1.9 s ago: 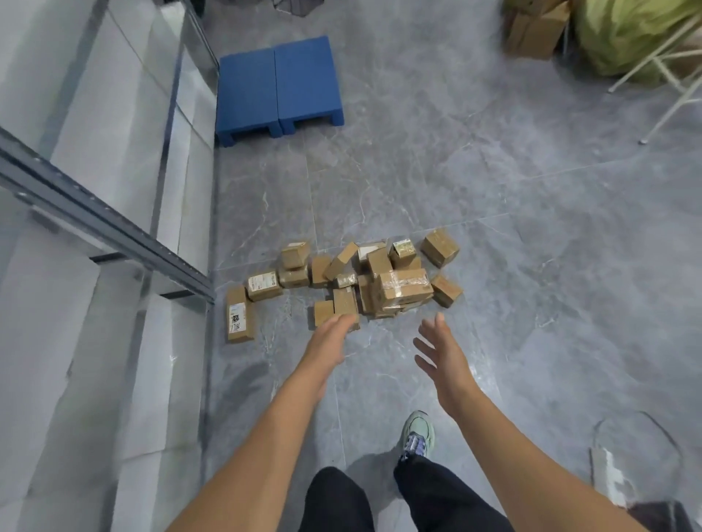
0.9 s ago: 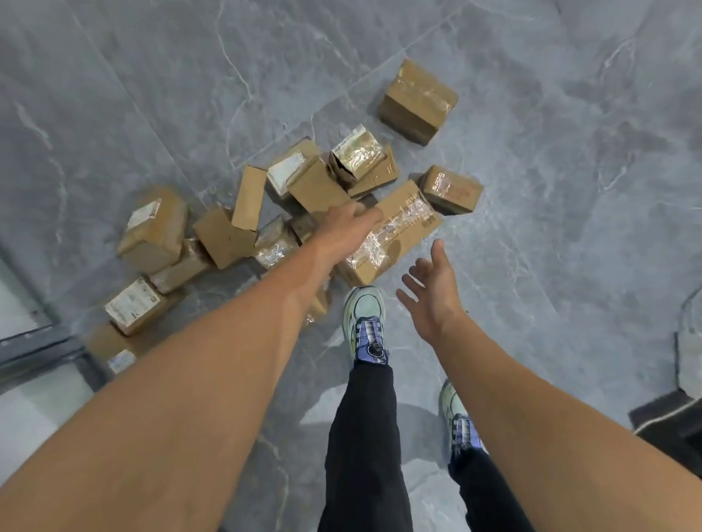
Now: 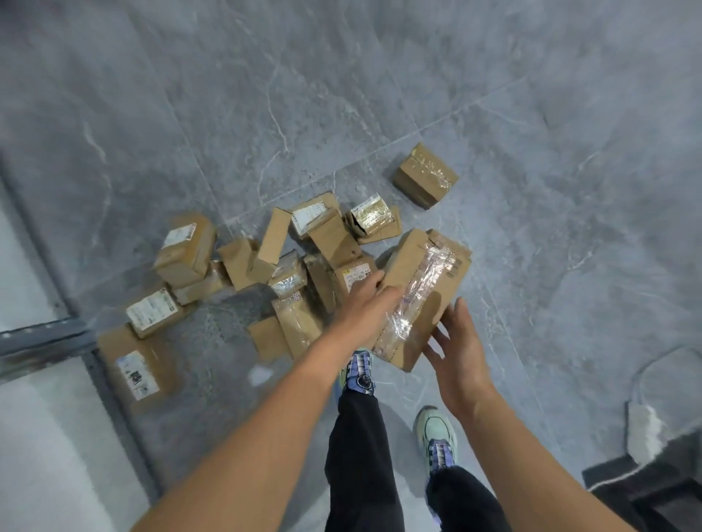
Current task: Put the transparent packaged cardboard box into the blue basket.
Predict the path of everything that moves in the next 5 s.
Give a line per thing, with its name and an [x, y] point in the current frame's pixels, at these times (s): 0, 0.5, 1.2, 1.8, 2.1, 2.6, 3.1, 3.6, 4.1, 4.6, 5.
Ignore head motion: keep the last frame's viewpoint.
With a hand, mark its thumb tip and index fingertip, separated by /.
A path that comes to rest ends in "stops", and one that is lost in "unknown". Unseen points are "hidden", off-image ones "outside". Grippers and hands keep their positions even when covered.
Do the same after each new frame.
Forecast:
cardboard box with clear tape: [422, 298] [407, 372] hidden hidden hidden hidden hidden outside outside outside outside
left hand: [404, 281]/[394, 264] [352, 469]/[332, 341] unknown
right hand: [461, 300]/[433, 295] [569, 322]/[452, 329] unknown

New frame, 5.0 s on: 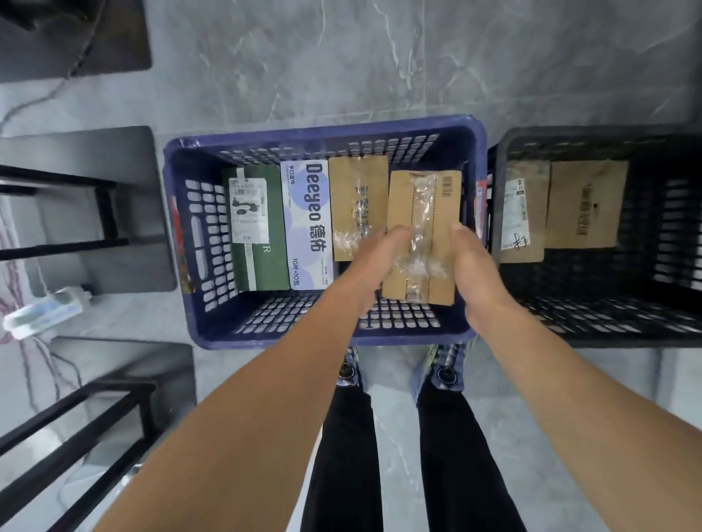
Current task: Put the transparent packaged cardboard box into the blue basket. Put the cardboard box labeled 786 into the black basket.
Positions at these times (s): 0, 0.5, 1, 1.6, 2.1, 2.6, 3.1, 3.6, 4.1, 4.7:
cardboard box with clear tape: [422, 237] [418, 234] [419, 203] [419, 203] [422, 204] [422, 204] [422, 204] [422, 204] hidden hidden
left hand: [426, 228]/[406, 226] [406, 242]/[411, 233] [416, 202]/[395, 200] [407, 202]/[412, 215] [394, 209]/[393, 212] [396, 209]/[395, 216] [497, 174]/[479, 186] unknown
right hand: [453, 222]/[433, 227] [446, 220]/[451, 219] [437, 196]/[454, 187] [424, 210]/[438, 203] [429, 259]/[419, 258] [421, 258]/[418, 252] [598, 229]/[563, 211] unknown

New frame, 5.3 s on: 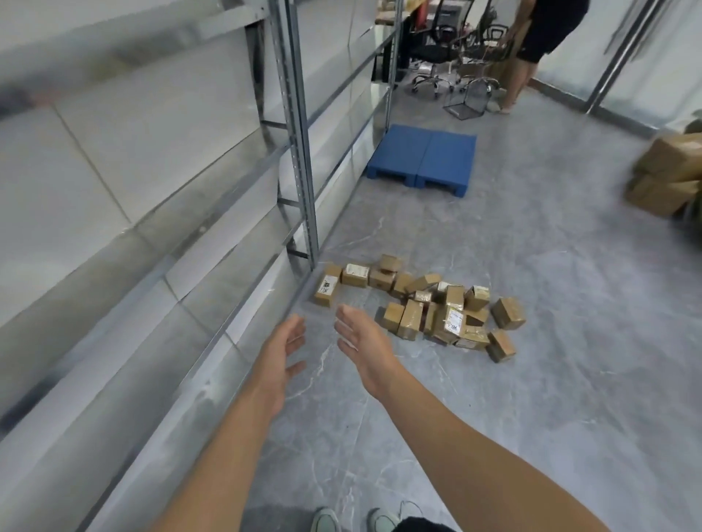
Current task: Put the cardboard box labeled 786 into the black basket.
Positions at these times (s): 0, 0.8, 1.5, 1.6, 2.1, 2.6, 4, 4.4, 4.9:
small cardboard box labeled 786: [450, 322] [450, 322] [450, 322] [450, 322] [450, 322] [450, 322] [455, 251] [439, 190] [373, 173]
left hand: [297, 317]/[310, 319] [393, 295]/[396, 303] [465, 266]/[462, 278] [465, 262]/[462, 274] [460, 254]/[458, 265] [462, 291]/[457, 300] [449, 235]/[452, 236] [443, 167]/[437, 179] [384, 159]/[381, 156]
right hand: [342, 309]/[342, 309] [436, 304]/[432, 308] [506, 281]/[500, 287] [507, 277]/[501, 283] [499, 267]/[497, 276] [482, 301]/[478, 306] [472, 236]/[464, 241] [465, 172]/[453, 182] [399, 147]/[391, 161]

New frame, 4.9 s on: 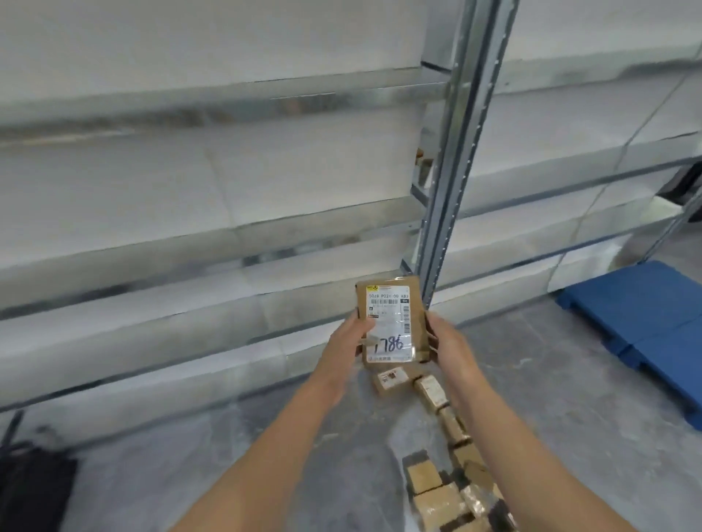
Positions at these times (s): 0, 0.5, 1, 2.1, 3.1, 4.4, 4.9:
small cardboard box labeled 786: [392, 321] [128, 358] outside outside outside outside outside
left hand: [374, 320]/[386, 312] [84, 372]/[104, 353] outside outside outside outside outside
right hand: [433, 317]/[407, 325] [159, 335]/[135, 356] outside outside outside outside outside

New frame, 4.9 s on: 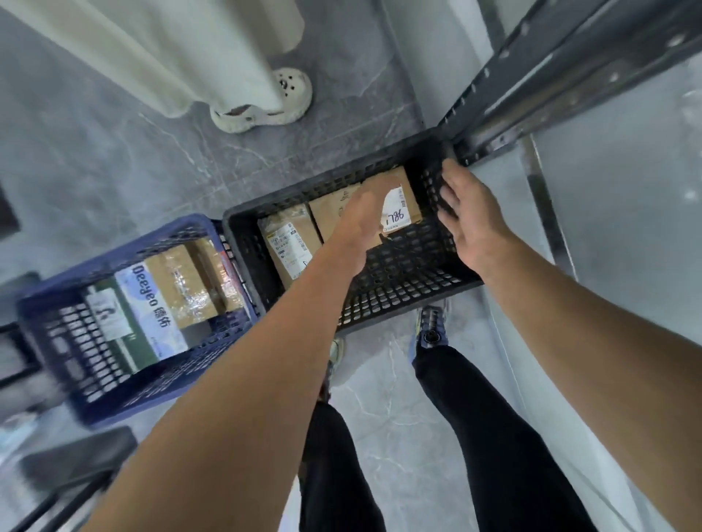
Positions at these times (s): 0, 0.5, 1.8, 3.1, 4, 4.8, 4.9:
left hand: [401, 178]/[394, 180] [526, 243]/[554, 273] unknown
right hand: [438, 166]/[435, 165] outside/[700, 201] unknown

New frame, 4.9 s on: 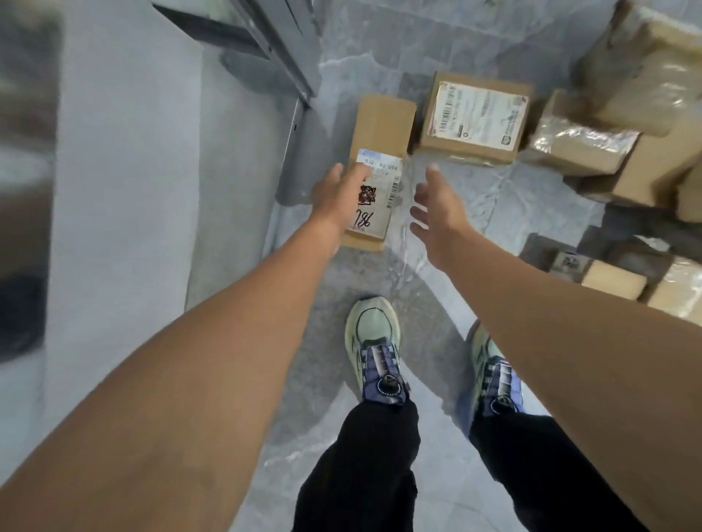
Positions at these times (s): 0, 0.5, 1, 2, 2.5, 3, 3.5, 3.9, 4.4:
long cardboard box labeled 7786: [377, 172] [385, 185] [578, 320] hidden hidden hidden outside outside outside
left hand: [370, 169]/[366, 190] [356, 166]/[377, 191] unknown
right hand: [428, 168]/[416, 190] [436, 153]/[395, 179] unknown

